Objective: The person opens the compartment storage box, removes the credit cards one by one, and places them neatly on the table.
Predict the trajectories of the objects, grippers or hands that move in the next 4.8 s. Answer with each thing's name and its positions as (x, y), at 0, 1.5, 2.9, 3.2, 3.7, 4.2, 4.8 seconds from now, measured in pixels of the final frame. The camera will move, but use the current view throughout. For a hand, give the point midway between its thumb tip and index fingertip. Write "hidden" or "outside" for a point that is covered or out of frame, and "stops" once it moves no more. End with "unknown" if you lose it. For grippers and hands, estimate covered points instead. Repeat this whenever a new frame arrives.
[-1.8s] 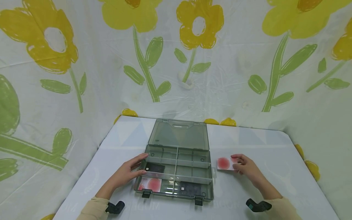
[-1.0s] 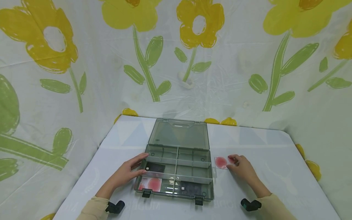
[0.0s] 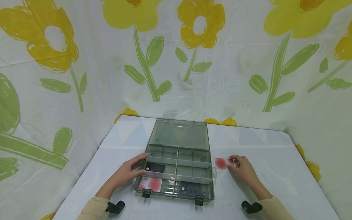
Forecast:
right hand: (229, 164) (218, 164) (198, 186) (199, 192) (193, 187) (194, 189) (196, 187)

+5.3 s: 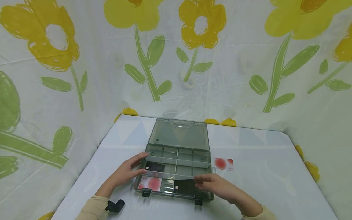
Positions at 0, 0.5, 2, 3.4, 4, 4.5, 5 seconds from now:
black credit card: (184, 187) (180, 184) (180, 186) (194, 184) (217, 175) (235, 168) (244, 166)
right hand: (195, 183) (189, 178) (180, 182) (198, 179) (220, 172) (238, 165) (247, 163)

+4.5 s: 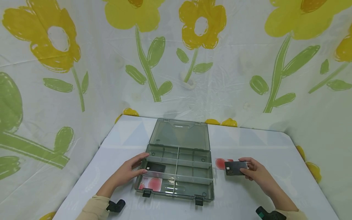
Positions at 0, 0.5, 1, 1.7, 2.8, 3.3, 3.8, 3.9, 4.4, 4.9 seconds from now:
black credit card: (236, 168) (245, 166) stops
right hand: (239, 165) (247, 164) (248, 163) (248, 165) (243, 162) (230, 165) (215, 166) (212, 166) (195, 168) (177, 166)

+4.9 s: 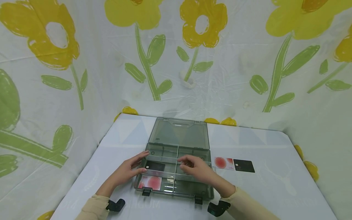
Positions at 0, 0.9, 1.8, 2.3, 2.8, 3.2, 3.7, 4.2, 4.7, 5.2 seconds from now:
right hand: (177, 165) (160, 162) (156, 163) (157, 163) (159, 161) (159, 156) (154, 158) (150, 161) (152, 160) (159, 159)

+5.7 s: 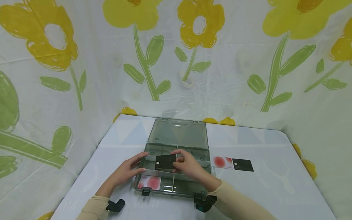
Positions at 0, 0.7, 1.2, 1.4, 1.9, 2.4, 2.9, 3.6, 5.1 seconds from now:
black credit card: (166, 162) (197, 163) (220, 165) (227, 167) (242, 176) (247, 178) (247, 178) (247, 178) (243, 180)
right hand: (171, 159) (203, 160) (225, 162) (231, 164) (246, 172) (252, 175) (255, 178) (252, 176) (220, 160)

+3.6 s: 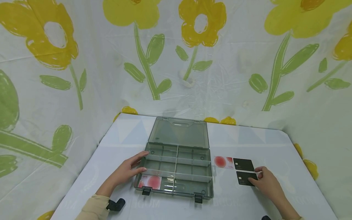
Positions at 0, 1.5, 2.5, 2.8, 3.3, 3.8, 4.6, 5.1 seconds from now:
right hand: (252, 176) (221, 160) (223, 155) (227, 157) (227, 156) (228, 160) stops

